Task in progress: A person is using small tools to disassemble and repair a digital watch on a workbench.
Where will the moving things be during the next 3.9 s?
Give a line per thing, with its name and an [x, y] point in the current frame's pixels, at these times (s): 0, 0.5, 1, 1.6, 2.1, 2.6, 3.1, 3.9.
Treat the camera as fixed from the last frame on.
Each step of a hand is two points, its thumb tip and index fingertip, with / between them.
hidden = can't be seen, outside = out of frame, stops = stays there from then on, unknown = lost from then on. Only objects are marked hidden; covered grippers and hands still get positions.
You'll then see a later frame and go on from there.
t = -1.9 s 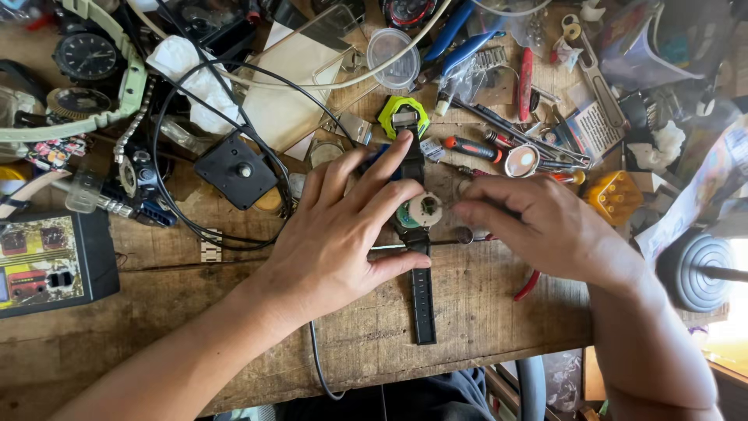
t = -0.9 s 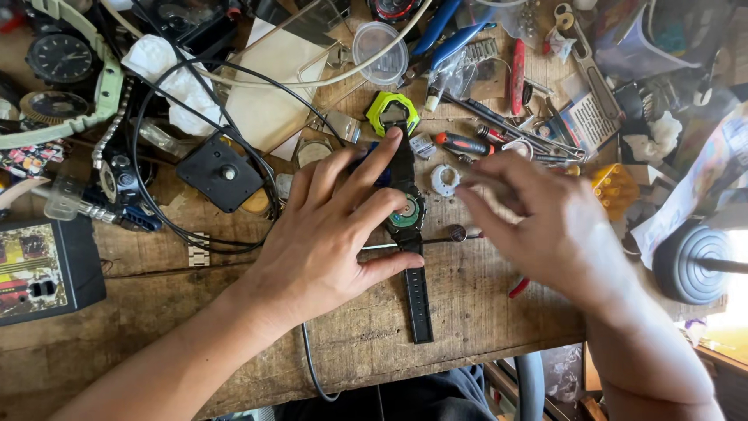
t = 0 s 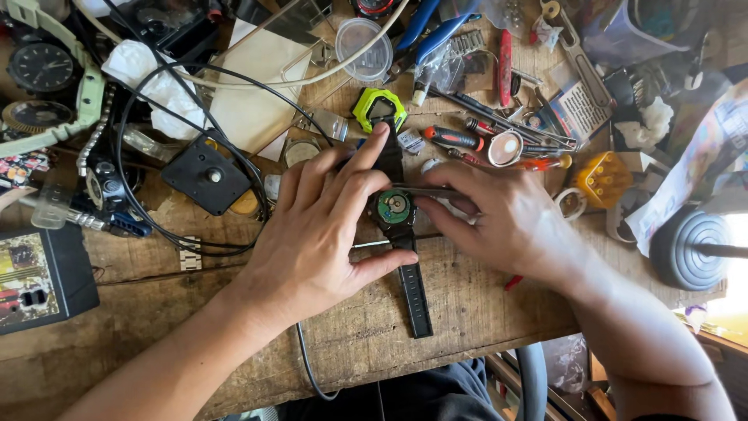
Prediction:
round metal watch case back: [505, 149] [505, 149] [505, 149] [505, 149] [505, 149] [505, 138] [358, 219] [340, 211]
metal tweezers: [434, 193] [523, 150] [478, 178] [509, 172] [581, 117] [558, 117] [394, 189] [466, 224]
left hand: [416, 266]/[381, 189] [416, 266]/[384, 192] [374, 198]/[351, 162] [317, 176]/[291, 147] [358, 194]/[333, 156] [353, 186]/[331, 163] [345, 215]/[345, 195] [332, 195]/[327, 193]
right hand: [422, 204]/[427, 188] [500, 159]/[517, 146] [459, 190]/[462, 174] [484, 179]/[486, 165] [557, 125]/[560, 105] [527, 127]/[538, 122] [375, 201]/[376, 198] [466, 236]/[462, 231]

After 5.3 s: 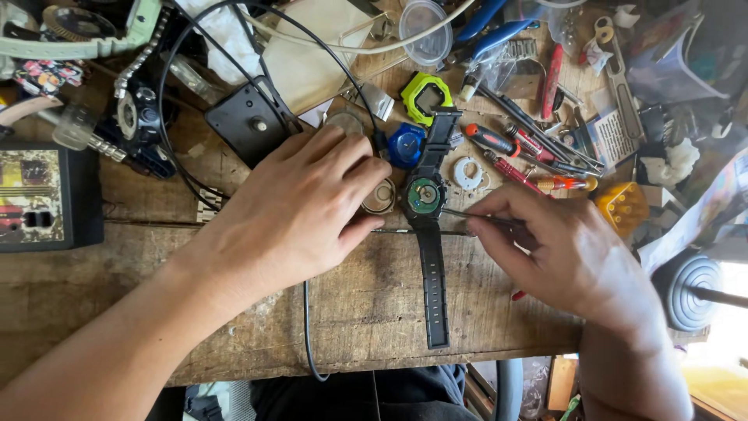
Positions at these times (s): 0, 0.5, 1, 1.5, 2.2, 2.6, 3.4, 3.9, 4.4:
metal tweezers: [489, 220] [432, 215] [488, 228] [460, 223] [456, 220] [428, 209] [493, 193] [483, 193] [480, 194]
right hand: [477, 226]/[478, 218] [418, 219]/[424, 213] [471, 229]/[467, 230] [462, 223]/[458, 222] [456, 223]/[452, 218] [429, 212]/[425, 206] [484, 193]/[483, 190] [480, 196]/[478, 196] [479, 199]/[478, 201]

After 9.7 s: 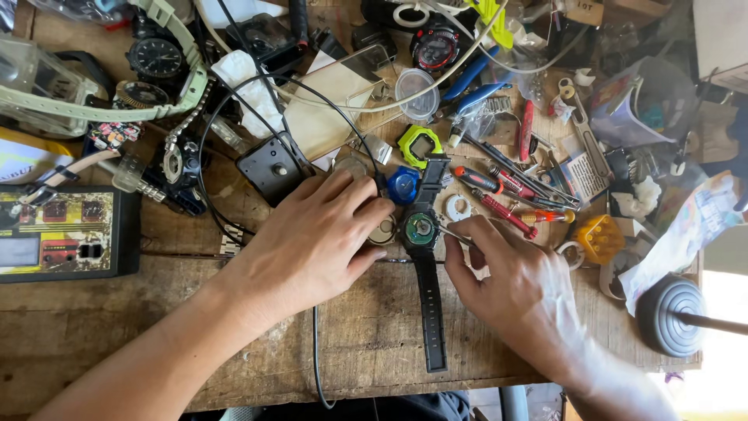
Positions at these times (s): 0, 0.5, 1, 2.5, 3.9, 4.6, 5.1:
round green circuit board: [420, 228] [420, 228] [420, 228] [420, 228] [435, 225] [426, 217] [413, 205]
metal tweezers: [462, 239] [460, 241] [460, 241] [437, 253] [487, 229] [481, 229] [473, 232]
left hand: [379, 259]/[382, 204] [381, 258]/[382, 205] [381, 257]/[381, 207] [376, 262]/[380, 204] [435, 244]/[425, 225] [419, 226]/[415, 216] [405, 212]/[404, 206]
right hand: [451, 240]/[457, 238] [449, 240]/[456, 240] [450, 241]/[456, 241] [417, 242]/[418, 242] [485, 232]/[492, 226] [478, 237]/[479, 230] [464, 237]/[464, 229]

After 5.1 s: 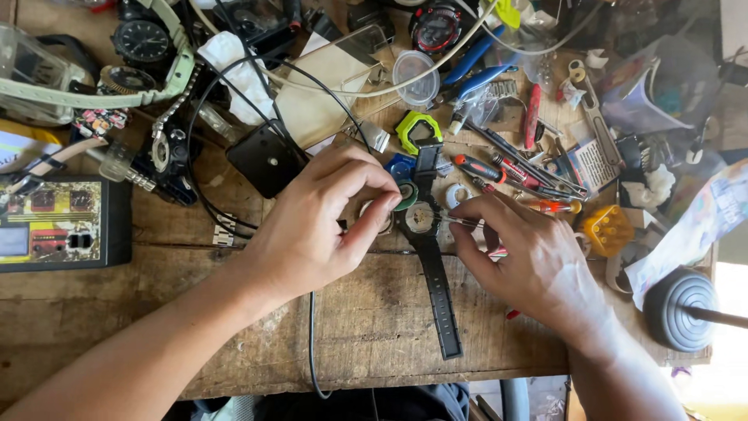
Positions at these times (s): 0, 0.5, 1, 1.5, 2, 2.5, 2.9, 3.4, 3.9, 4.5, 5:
round green circuit board: [403, 194] [400, 186] [399, 184] [394, 188] [380, 202] stops
metal tweezers: [467, 222] [465, 220] [470, 219] [473, 218] [471, 219] [470, 220] [469, 219] [486, 209] [489, 204] [503, 212] [510, 205]
left hand: [394, 202]/[393, 195] [386, 194]/[392, 192] [390, 193]/[390, 185] [389, 197]/[384, 192] [379, 213]/[376, 203] [378, 217]/[372, 201] [409, 242]/[406, 202] [407, 244]/[412, 199] [406, 241]/[411, 197] [409, 240]/[420, 195] [408, 245]/[419, 198]
right hand: [459, 228]/[459, 219] [459, 223]/[461, 221] [463, 220]/[466, 216] [466, 219]/[470, 215] [463, 220]/[469, 218] [462, 222]/[466, 218] [465, 223]/[465, 217] [484, 213]/[480, 204] [489, 212]/[486, 199] [496, 224]/[496, 202] [489, 218]/[503, 199]

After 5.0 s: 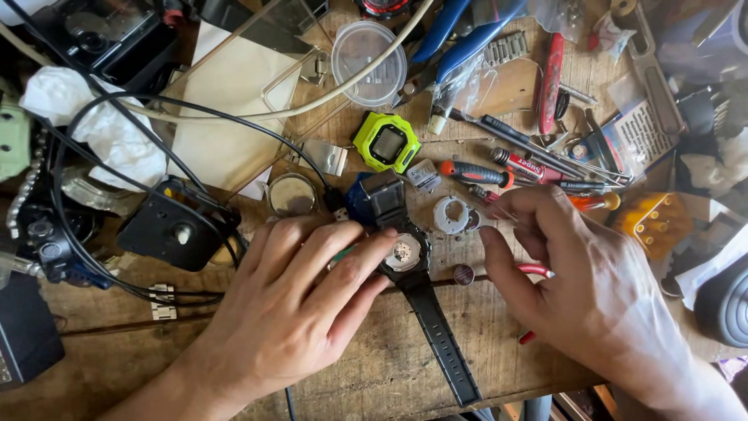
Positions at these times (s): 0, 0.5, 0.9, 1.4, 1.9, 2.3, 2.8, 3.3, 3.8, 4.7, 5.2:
black digital watch with strap: [403, 253] [403, 253] [400, 257] [404, 246] [410, 247] [410, 245] [421, 232] [438, 211] [420, 218] [423, 222] [399, 252]
metal tweezers: [518, 222] [537, 213] [460, 286] [454, 274] [463, 270] [469, 264] [478, 256] [493, 242] [464, 258] [461, 263] [461, 278]
left hand: [385, 288]/[388, 236] [384, 283]/[386, 238] [378, 271]/[374, 218] [369, 270]/[374, 232] [366, 273]/[367, 256] [365, 268]/[359, 246] [363, 262]/[321, 204] [344, 262]/[328, 264] [333, 265]/[362, 232] [323, 260]/[362, 234] [326, 279]/[340, 253]
right hand: [490, 239]/[508, 214] [507, 224]/[525, 196] [415, 318]/[445, 291] [426, 292]/[445, 277] [436, 288]/[457, 272] [443, 284]/[461, 275] [453, 275]/[476, 276] [473, 246]/[492, 245] [458, 259]/[471, 258] [457, 267]/[469, 260] [436, 295]/[452, 291]

